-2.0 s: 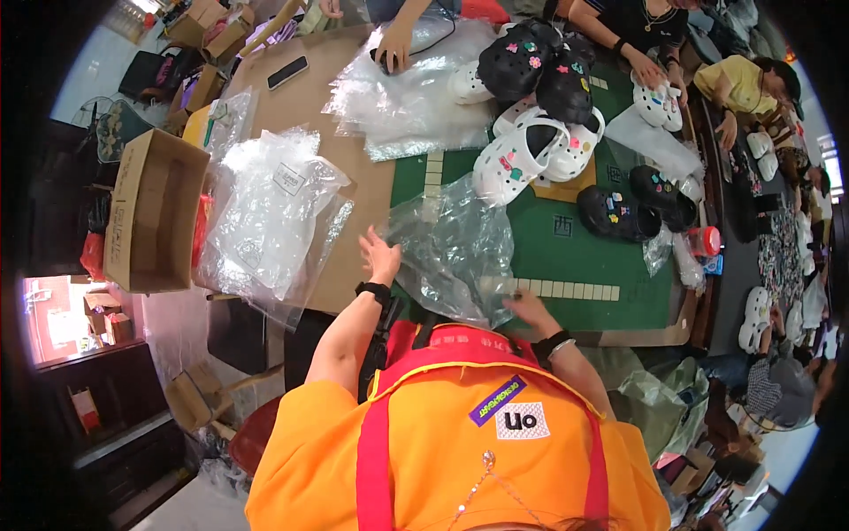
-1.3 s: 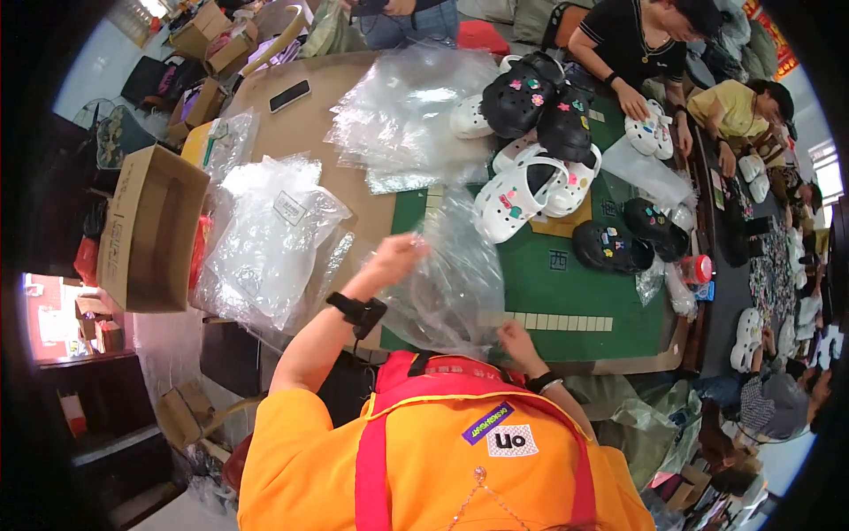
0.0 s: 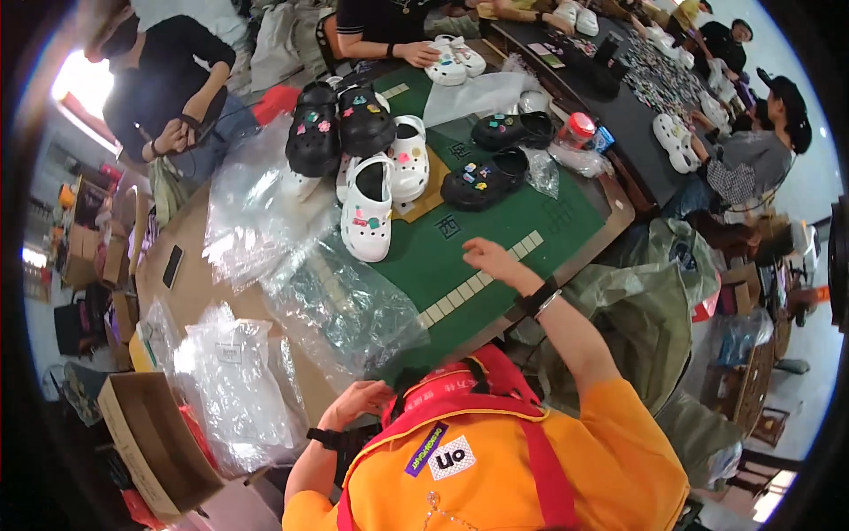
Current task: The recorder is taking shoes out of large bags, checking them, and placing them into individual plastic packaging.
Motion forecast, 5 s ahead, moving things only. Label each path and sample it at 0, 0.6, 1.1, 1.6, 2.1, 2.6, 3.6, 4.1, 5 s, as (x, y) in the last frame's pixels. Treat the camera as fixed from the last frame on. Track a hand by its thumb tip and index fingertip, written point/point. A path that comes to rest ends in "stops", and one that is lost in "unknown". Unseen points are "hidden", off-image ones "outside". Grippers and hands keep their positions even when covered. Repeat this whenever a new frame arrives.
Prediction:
black clog with pink star charm: (365, 119) (365, 119) (360, 124) (362, 128) (362, 96) (357, 192) (450, 206) (503, 225) (479, 268)
black clog with flower charms: (314, 130) (314, 130) (314, 130) (314, 130) (314, 130) (347, 183) (432, 310) (439, 257) (448, 305)
left hand: (381, 380)/(391, 389) (398, 324)/(403, 325) (394, 337)/(398, 336) (397, 331)/(401, 330) (367, 314)/(369, 310) (363, 260)/(339, 236) (403, 333)/(398, 314) (441, 251)/(436, 244) (455, 320)/(443, 312)
right hand: (465, 259)/(465, 249) (439, 165)/(436, 162) (372, 127)/(396, 134) (375, 126)/(377, 134) (414, 129)/(405, 102) (454, 198)/(417, 174) (518, 218)/(503, 198) (540, 239)/(525, 239) (515, 259)/(509, 245)

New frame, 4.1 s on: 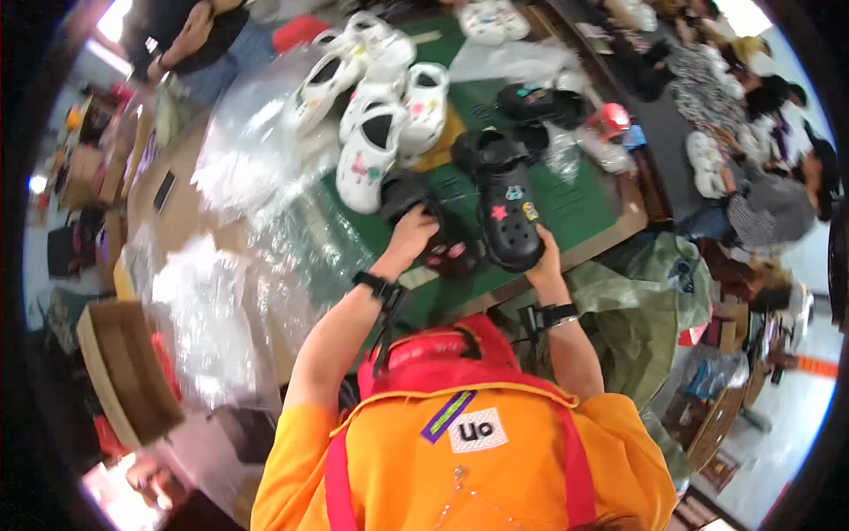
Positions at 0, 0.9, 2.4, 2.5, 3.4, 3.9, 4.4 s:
black clog with pink star charm: (504, 202) (471, 240) (463, 230) (463, 230) (463, 230) (461, 229) (357, 243)
black clog with flower charms: (430, 223) (428, 274) (426, 282) (426, 281) (450, 270) (445, 267) (388, 302)
left hand: (432, 218)/(429, 209) (436, 292)/(424, 282) (370, 278)/(373, 267) (370, 278)/(373, 267) (396, 253)/(411, 228) (433, 244)/(438, 233) (324, 301)/(330, 299)
right hand: (541, 226)/(525, 221) (510, 240)/(507, 223) (471, 286)/(480, 275) (471, 286)/(480, 276) (514, 248)/(533, 246) (512, 234)/(514, 232) (460, 232)/(458, 229)

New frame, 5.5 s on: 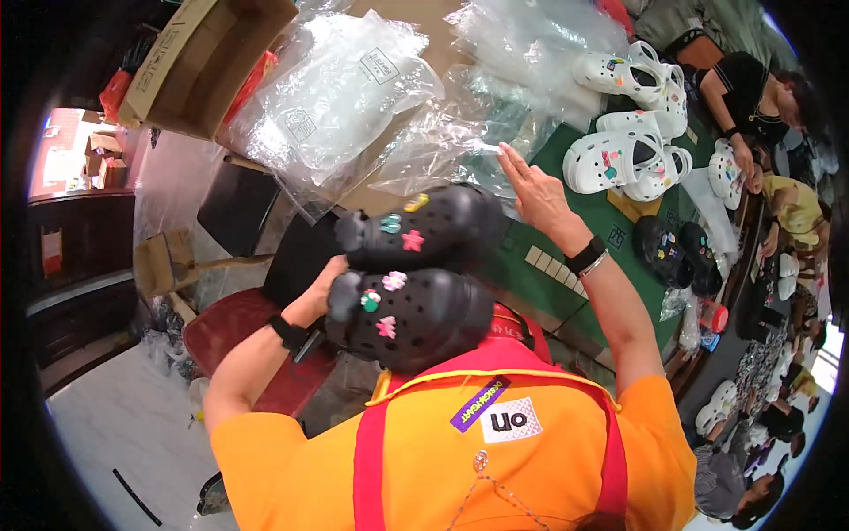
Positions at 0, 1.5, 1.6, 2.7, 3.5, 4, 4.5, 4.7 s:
clear plastic bag: (458, 143) (489, 160) (489, 161) (459, 154) (464, 152) (474, 143) (476, 155) (480, 157)
black clog with pink star charm: (424, 228) (422, 197) (423, 199) (431, 188) (441, 175) (444, 158) (447, 163) (451, 165)
black clog with flower charms: (409, 316) (460, 232) (460, 233) (481, 203) (494, 196) (493, 183) (502, 180) (508, 177)
left hand: (367, 266)/(385, 256) (451, 225)/(439, 215) (454, 227)/(442, 216) (457, 221)/(451, 214) (448, 201)/(448, 195) (447, 176)/(449, 172) (468, 178)/(465, 182) (472, 179)/(470, 182)
right hand: (526, 191)/(504, 154) (507, 248)/(503, 219) (505, 243)/(503, 214) (472, 246)/(465, 223) (541, 202)/(544, 196) (537, 233)/(538, 222) (528, 253)/(535, 248) (529, 253)/(536, 248)

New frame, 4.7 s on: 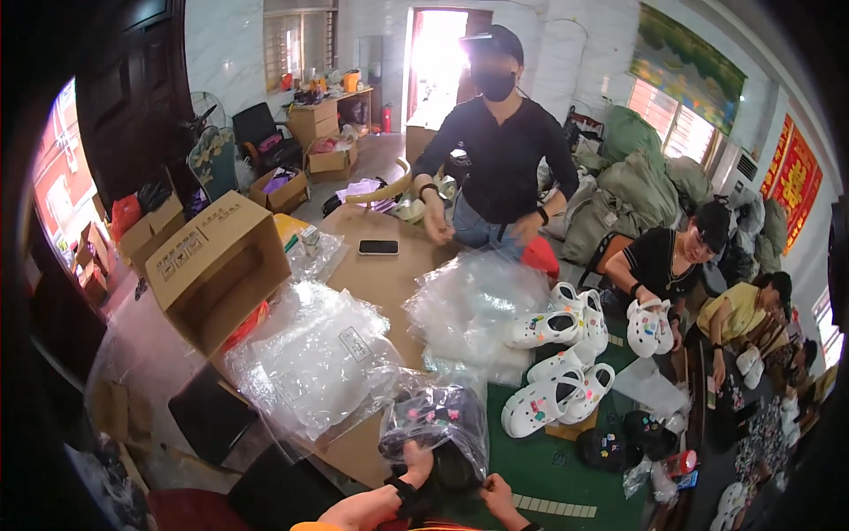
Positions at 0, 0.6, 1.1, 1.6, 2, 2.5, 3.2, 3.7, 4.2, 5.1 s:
clear plastic bag: (432, 419) (438, 421) (447, 419) (444, 421) (447, 421) (433, 442) (434, 444) (439, 439) (445, 445) (440, 449)
black clog with flower charms: (455, 437) (460, 435) (469, 435) (465, 437) (467, 435) (450, 453) (456, 448) (460, 445) (469, 449) (465, 453)
left hand: (427, 440)/(425, 442) (436, 439)/(430, 440) (428, 453)/(429, 451) (430, 440)/(434, 441) (436, 437)/(433, 428) (424, 449)/(416, 448) (429, 447)/(424, 447) (420, 454)/(417, 454) (439, 443)/(430, 442) (403, 508)/(416, 494)
right hand: (481, 490)/(487, 485) (478, 490)/(488, 483) (480, 489)/(480, 479) (475, 489)/(471, 487) (463, 490)/(460, 487) (459, 520)/(451, 522) (464, 502)/(496, 471) (412, 504)/(401, 493) (490, 515)/(488, 513) (470, 507)/(484, 480)

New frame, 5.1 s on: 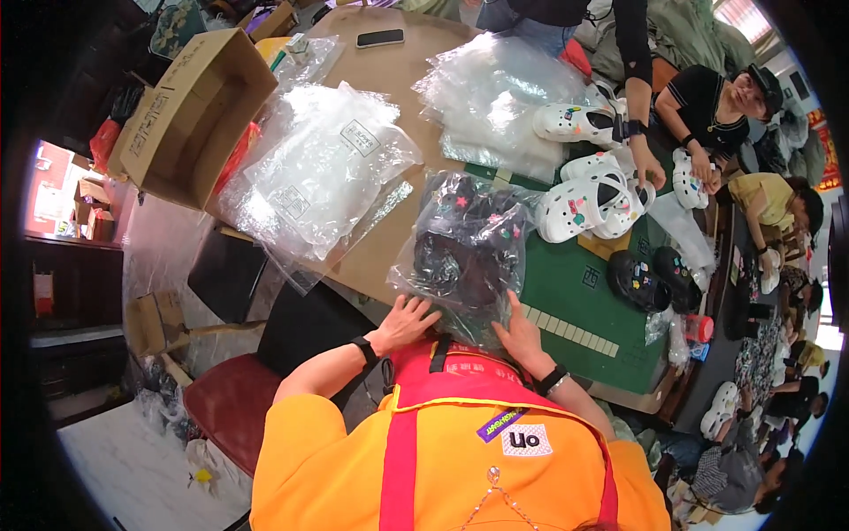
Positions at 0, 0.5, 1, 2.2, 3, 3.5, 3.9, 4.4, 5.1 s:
clear plastic bag: (464, 252) (467, 253) (464, 254) (513, 257) (525, 256) (535, 260) (548, 269) (545, 279) (538, 280)
black clog with pink star charm: (444, 236) (445, 240) (439, 251) (496, 226) (509, 232) (522, 256) (535, 265) (532, 271) (532, 252)
black clog with flower charms: (492, 258) (495, 255) (487, 263) (527, 276) (544, 253) (548, 269) (559, 277) stops
left hand: (425, 328)/(439, 310) (440, 321)/(442, 315) (435, 305)/(436, 301) (541, 251)/(537, 245) (505, 199)/(504, 185) (538, 217)/(553, 207) (545, 207)/(571, 211) (542, 223)/(545, 241) (561, 278)/(561, 270)
right hand: (497, 326)/(513, 294) (503, 309)/(506, 304) (517, 313)/(517, 302) (552, 286)/(543, 279) (606, 237)/(585, 244) (599, 236)/(576, 242) (602, 242)/(573, 247) (603, 267)/(593, 260) (571, 295)/(601, 252)

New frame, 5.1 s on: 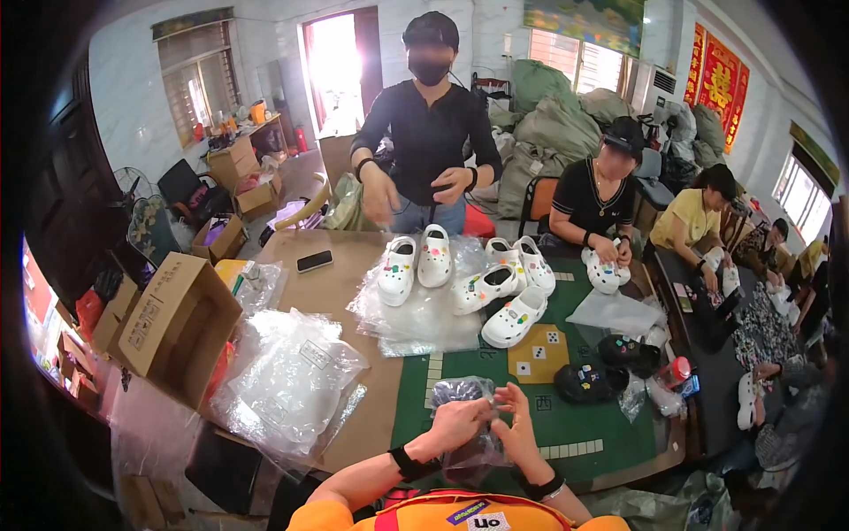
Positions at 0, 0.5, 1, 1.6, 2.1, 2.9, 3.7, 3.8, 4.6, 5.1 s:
clear plastic bag: (467, 425) (460, 413) (490, 395) (459, 429) (455, 429) (447, 433) (453, 428) (451, 428) (458, 421) (457, 430)
black clog with pink star charm: (454, 408) (450, 403) (476, 382) (461, 413) (458, 413) (449, 415) (453, 412) (452, 412) (459, 406) (456, 415)
black clog with flower charms: (480, 418) (474, 406) (504, 386) (465, 447) (462, 449) (457, 450) (464, 447) (462, 447) (474, 439) (473, 450)
left hand: (487, 416)/(487, 411) (491, 423)/(492, 415) (506, 403)/(510, 402) (411, 431)/(408, 434) (413, 436)/(399, 427) (373, 417)/(373, 414) (422, 435)/(424, 427) (426, 436)/(431, 426) (448, 443)/(450, 433) (451, 428)/(451, 421)
right hand: (490, 424)/(509, 384) (456, 444)/(490, 398) (496, 421)/(492, 392) (507, 445)/(520, 423) (501, 451)/(518, 428) (497, 450)/(507, 428) (440, 454)/(441, 427) (432, 455)/(434, 428) (439, 440)/(440, 430) (420, 451)/(419, 441)

